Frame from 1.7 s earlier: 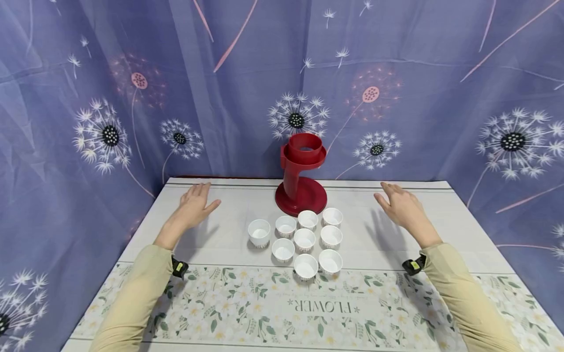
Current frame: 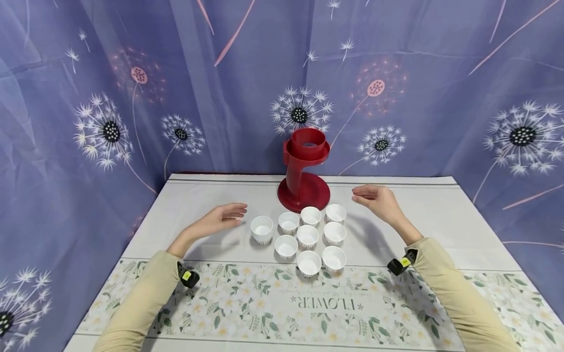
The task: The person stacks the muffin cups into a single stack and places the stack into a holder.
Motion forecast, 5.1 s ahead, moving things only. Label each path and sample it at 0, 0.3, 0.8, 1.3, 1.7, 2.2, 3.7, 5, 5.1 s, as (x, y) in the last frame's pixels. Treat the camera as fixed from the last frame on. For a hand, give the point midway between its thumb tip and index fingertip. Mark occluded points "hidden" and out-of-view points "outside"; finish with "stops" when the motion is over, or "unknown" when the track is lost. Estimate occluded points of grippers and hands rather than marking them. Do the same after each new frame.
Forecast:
left hand: (245, 214) (250, 218) (262, 226) (267, 229) stops
right hand: (355, 194) (352, 194) (347, 195) (342, 197) (338, 199) (331, 200) (308, 209) (296, 217) (296, 217)

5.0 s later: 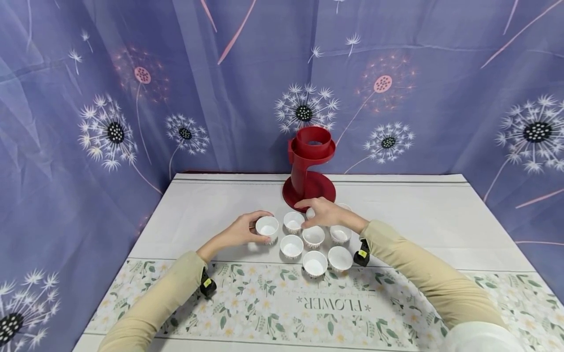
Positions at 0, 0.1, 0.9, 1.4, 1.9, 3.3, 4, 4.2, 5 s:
white paper muffin cup: (293, 222) (293, 222) (294, 222) (293, 222) (292, 214) (290, 211) (286, 211) (284, 210) (278, 213)
right hand: (301, 216) (301, 217) (296, 221) (295, 220) (294, 213) (292, 211) (289, 210) (288, 209) (281, 214)

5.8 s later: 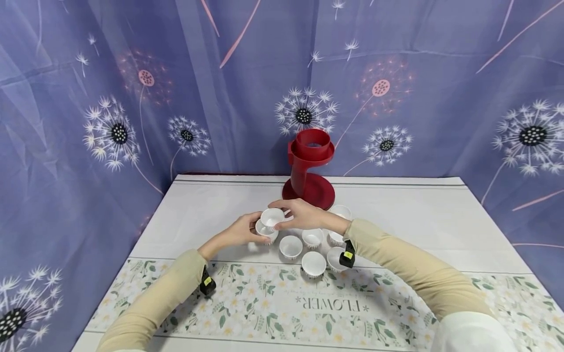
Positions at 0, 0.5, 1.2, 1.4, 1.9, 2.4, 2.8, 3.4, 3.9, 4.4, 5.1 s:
right hand: (274, 219) (269, 219) (269, 225) (271, 225) (271, 226) (271, 225) (274, 224) (281, 219) (285, 227) (288, 241) (288, 249)

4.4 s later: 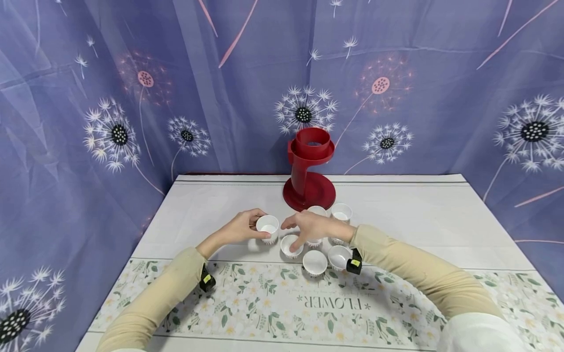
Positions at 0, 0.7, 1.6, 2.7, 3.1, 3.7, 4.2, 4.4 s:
white paper muffin cup: (291, 246) (290, 245) (288, 241) (288, 233) (284, 228) (282, 225) (278, 222) (277, 222)
right hand: (288, 240) (289, 248) (290, 242) (290, 232) (285, 227) (283, 224) (279, 222) (278, 222)

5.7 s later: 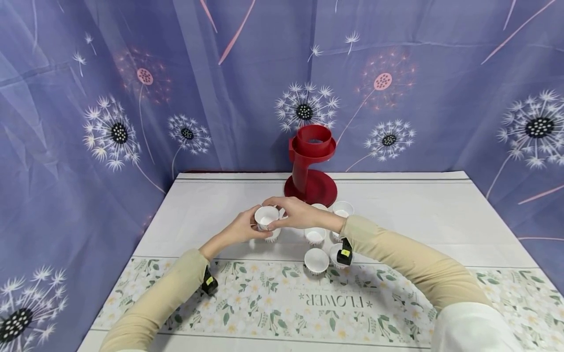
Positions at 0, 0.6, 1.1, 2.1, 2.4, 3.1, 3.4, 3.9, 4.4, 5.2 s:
right hand: (268, 217) (272, 220) (277, 220) (277, 221) (279, 219) (289, 219) (293, 222) (304, 227) (314, 232) (317, 236)

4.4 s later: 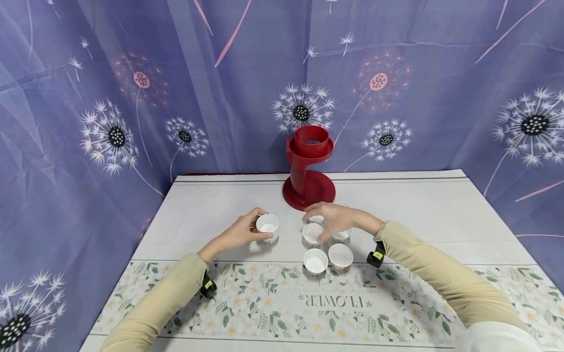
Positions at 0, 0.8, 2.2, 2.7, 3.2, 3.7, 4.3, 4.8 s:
white paper muffin cup: (312, 234) (313, 234) (300, 214) (292, 216) (286, 215) (282, 214) (277, 216) (273, 217)
right hand: (313, 232) (315, 236) (300, 214) (293, 216) (287, 215) (283, 214) (278, 216) (274, 217)

